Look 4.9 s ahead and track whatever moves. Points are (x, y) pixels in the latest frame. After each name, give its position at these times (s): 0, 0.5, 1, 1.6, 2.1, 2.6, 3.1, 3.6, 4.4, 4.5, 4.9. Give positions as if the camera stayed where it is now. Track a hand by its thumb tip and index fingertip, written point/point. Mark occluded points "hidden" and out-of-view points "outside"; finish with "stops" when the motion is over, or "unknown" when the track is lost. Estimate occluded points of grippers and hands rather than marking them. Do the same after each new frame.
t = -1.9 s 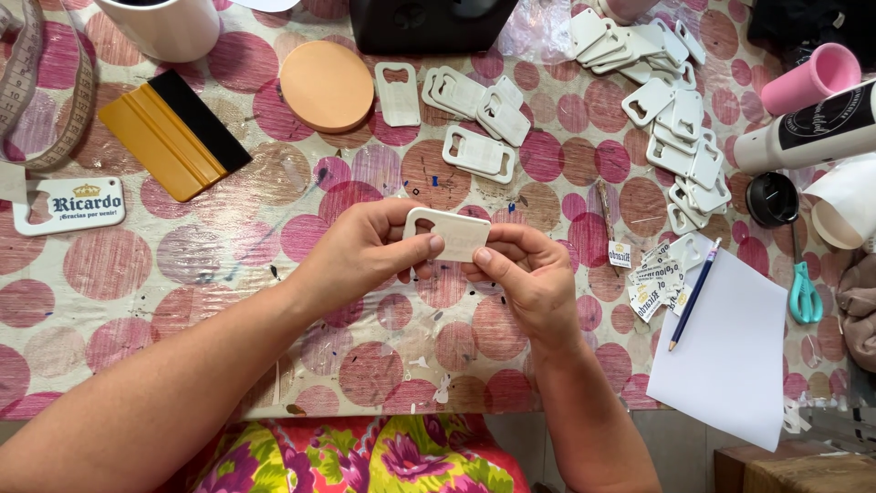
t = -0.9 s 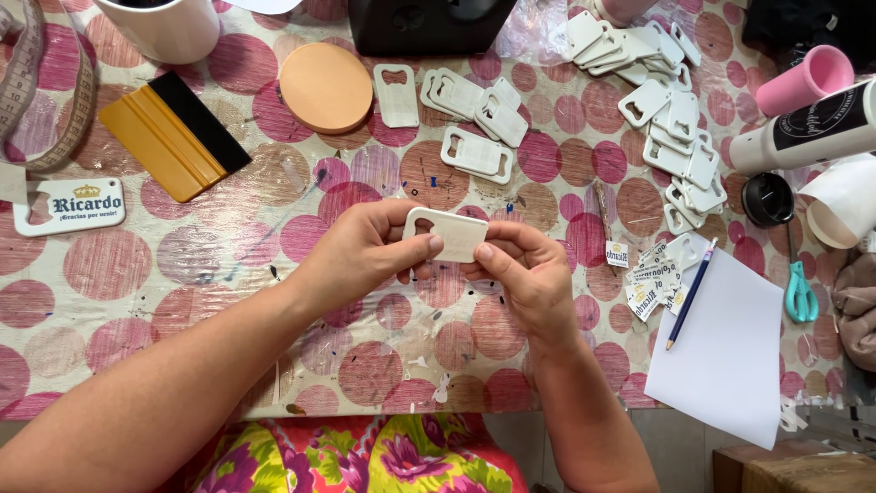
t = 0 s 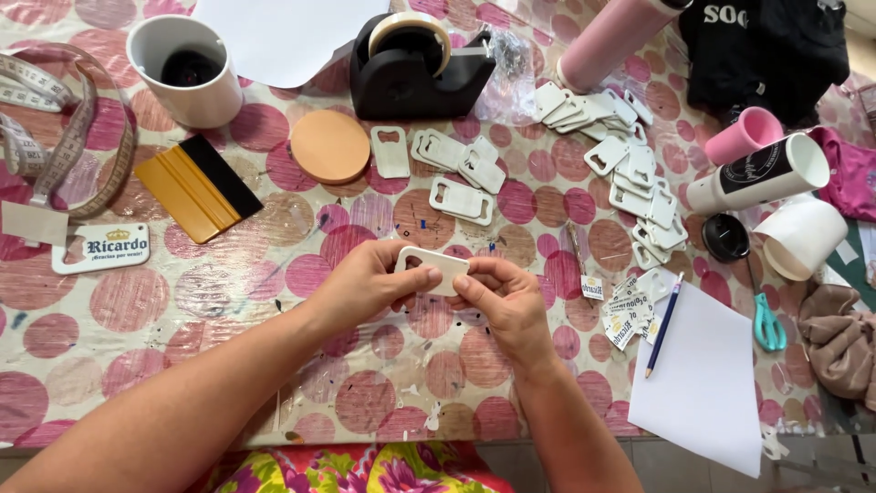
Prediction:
white flat bottle opener: (433, 270) (432, 270) (432, 270) (434, 190) (435, 162) (437, 135) (438, 108) (439, 195) (445, 208) (445, 216) (459, 234)
left hand: (434, 276)/(430, 281) (435, 276)/(427, 281) (435, 278)/(429, 282) (436, 209)/(432, 203) (413, 84)/(415, 83) (445, 85)/(444, 82) (450, 132)/(440, 118) (457, 214)/(452, 205) (454, 218)/(443, 229) (456, 220)/(448, 226) (474, 236)/(455, 241)
right hand: (458, 279)/(459, 268) (460, 280)/(462, 268) (460, 281)/(462, 268) (479, 158)/(485, 141) (480, 45)/(488, 50) (490, 51)/(501, 45) (570, 113)/(589, 75) (462, 203)/(461, 203) (466, 232)/(479, 220) (471, 247)/(470, 241) (493, 258)/(484, 241)

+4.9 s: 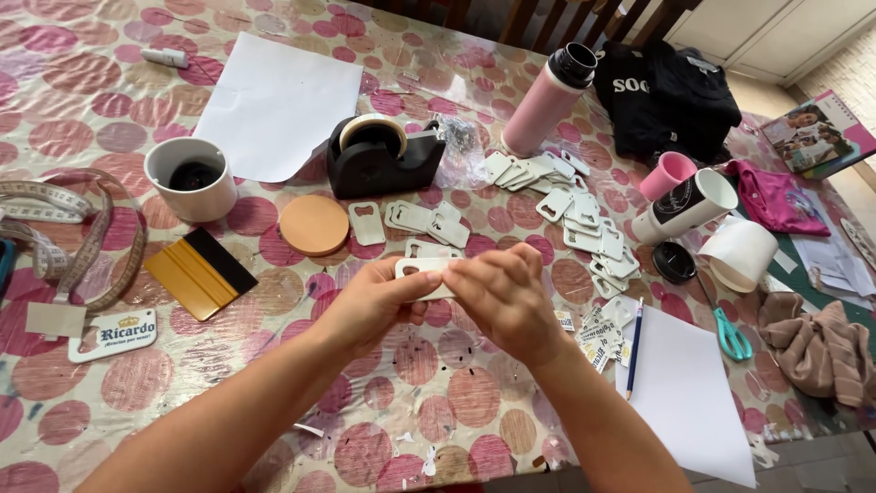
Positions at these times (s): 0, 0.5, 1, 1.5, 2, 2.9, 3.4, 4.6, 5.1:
white flat bottle opener: (427, 275) (435, 282) (440, 281) (443, 236) stops
white flat bottle opener: (554, 204) (554, 204) (554, 204) (554, 202) (554, 200) (447, 309) (409, 300) (404, 307) (397, 307)
small printed paper label: (564, 320) (564, 320) (564, 320) (564, 320) (564, 320) (587, 359) (419, 299) (444, 279) (424, 321)
left hand: (440, 275)/(426, 282) (438, 295)/(440, 291) (435, 306)/(426, 289) (414, 286)/(410, 273) (426, 284)/(422, 268) (442, 312)/(447, 285) (396, 302)/(403, 273) (399, 309)/(403, 280) (393, 317)/(395, 288)
right hand: (456, 289)/(447, 277) (455, 279)/(453, 276) (456, 278)/(450, 281) (508, 207)/(512, 198) (558, 196)/(560, 192) (573, 308)/(562, 300) (432, 292)/(434, 283) (464, 284)/(466, 254) (410, 331)/(412, 323)

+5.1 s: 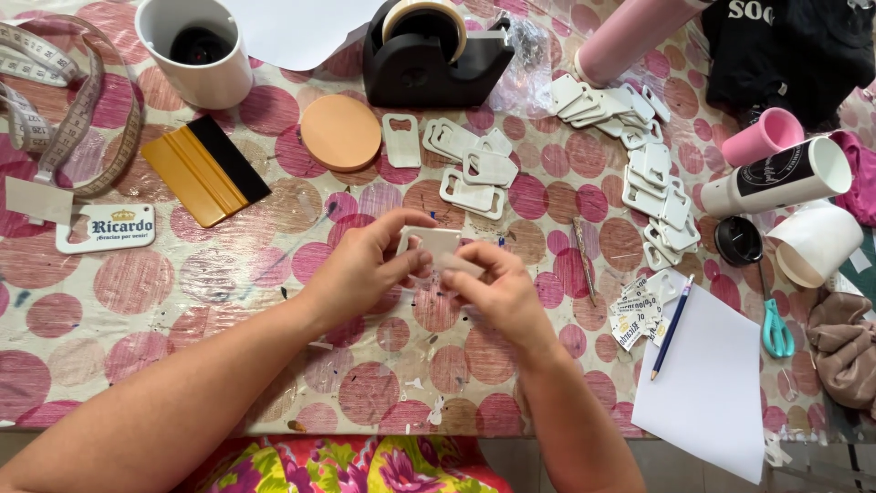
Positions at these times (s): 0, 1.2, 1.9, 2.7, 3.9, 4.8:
small printed paper label: (458, 267) (444, 246) stops
right hand: (441, 277)/(445, 269) (463, 250)/(485, 236) (461, 250)/(488, 237) (480, 247)/(500, 236) (469, 250)/(500, 242) (469, 249)/(502, 243)

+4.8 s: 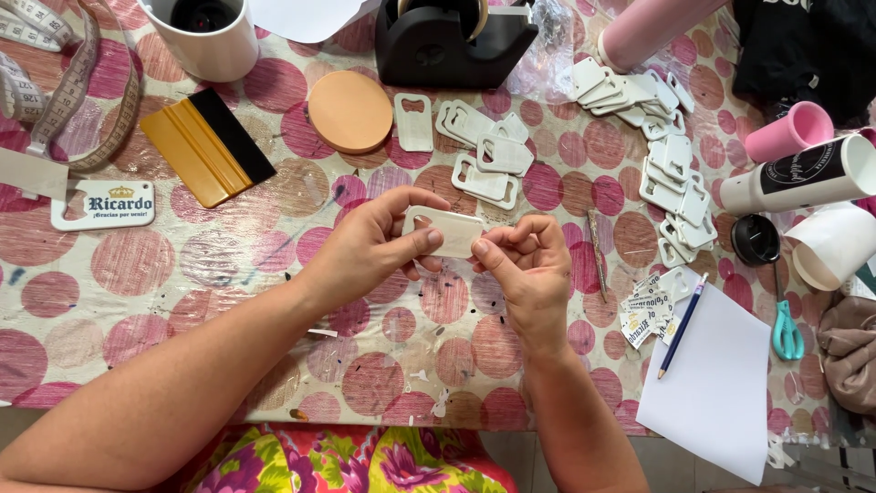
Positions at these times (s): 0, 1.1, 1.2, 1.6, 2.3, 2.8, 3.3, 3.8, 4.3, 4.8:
white flat bottle opener: (443, 233) (443, 232) (443, 234) (443, 233) (442, 232) (445, 239) (442, 227) (460, 173) (478, 122) (494, 74)
left hand: (437, 236)/(445, 204) (439, 236)/(447, 207) (440, 239)/(447, 210) (438, 237)/(445, 208) (438, 233)/(447, 204) (441, 248)/(450, 218) (448, 241)/(448, 222) (442, 56)/(442, 51) (487, 37)/(480, 45) (485, 89)/(490, 66)
right hand: (483, 241)/(517, 236) (497, 233)/(516, 230) (488, 238)/(511, 230) (487, 241)/(512, 232) (490, 241)/(514, 232) (473, 244)/(510, 237) (471, 240)/(513, 236) outside (564, 22)/(561, 33) (591, 30)/(584, 23)

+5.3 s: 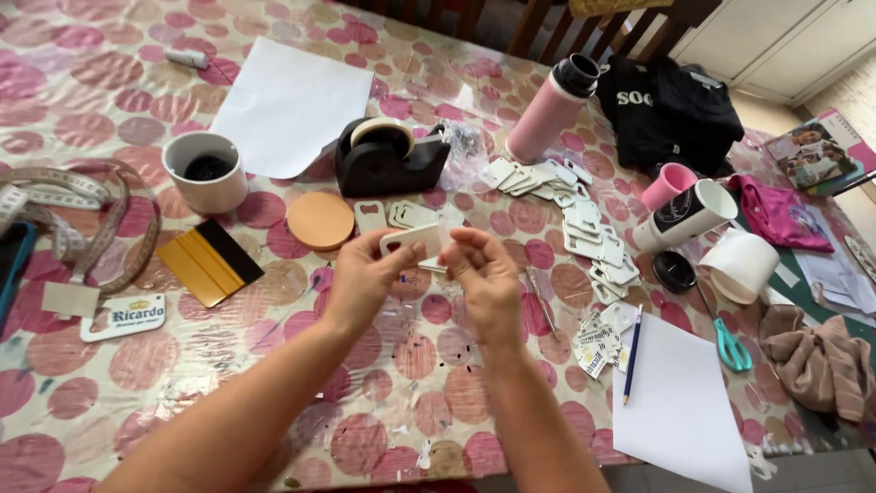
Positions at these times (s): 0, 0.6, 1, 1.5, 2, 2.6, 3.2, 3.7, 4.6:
white flat bottle opener: (413, 242) (408, 253) (407, 254) (396, 247) (406, 253) (411, 259) (420, 280) (419, 281) (490, 232)
small printed paper label: (423, 242) (417, 243) (412, 244) (407, 244) hidden hidden hidden (430, 284) (496, 233)
left hand: (433, 249)/(423, 239) (421, 260)/(413, 253) (423, 261)/(415, 255) (408, 251)/(400, 247) (428, 262)/(420, 255) (423, 268)/(419, 264) (426, 281)/(419, 279) (433, 283)/(427, 278) (438, 301)/(426, 258)
right hand: (448, 250)/(453, 233) (425, 266)/(428, 261) (422, 266)/(427, 263) (438, 263)/(440, 256) (421, 261)/(423, 259) (425, 264)/(433, 270) (443, 286)/(435, 282) (434, 282)/(436, 262) (497, 231)/(504, 214)

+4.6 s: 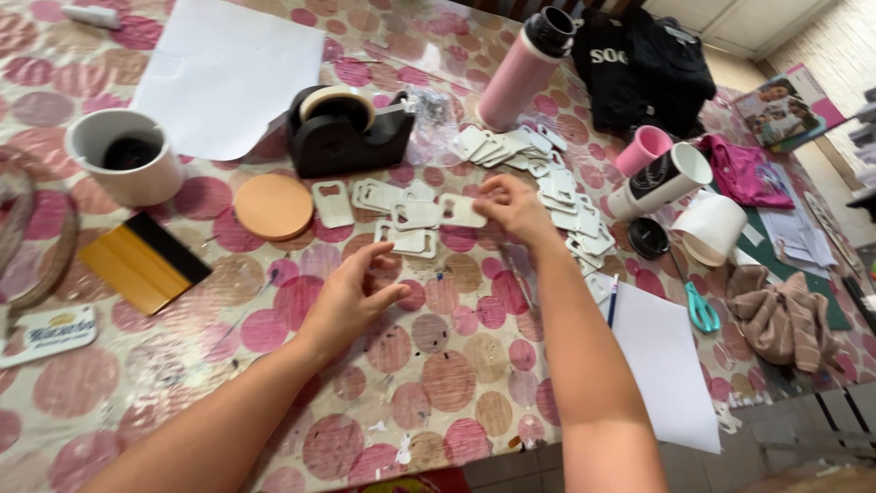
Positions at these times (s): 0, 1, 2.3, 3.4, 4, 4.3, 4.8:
white flat bottle opener: hidden (560, 216) (428, 285) (369, 278) stops
small printed paper label: (469, 212) (453, 221) stops
small printed paper label: hidden hidden (588, 329) (375, 283) stops
left hand: (410, 293)/(394, 245) (407, 285)/(396, 262) (420, 296)/(416, 293) (348, 269)/(361, 259) (364, 290)/(363, 263) stops
right hand: (470, 210)/(477, 191) (556, 201)/(579, 203) (591, 334)/(589, 331) (399, 282)/(406, 273) (394, 287)/(411, 269) (416, 270)/(417, 261) (402, 283)/(414, 270)

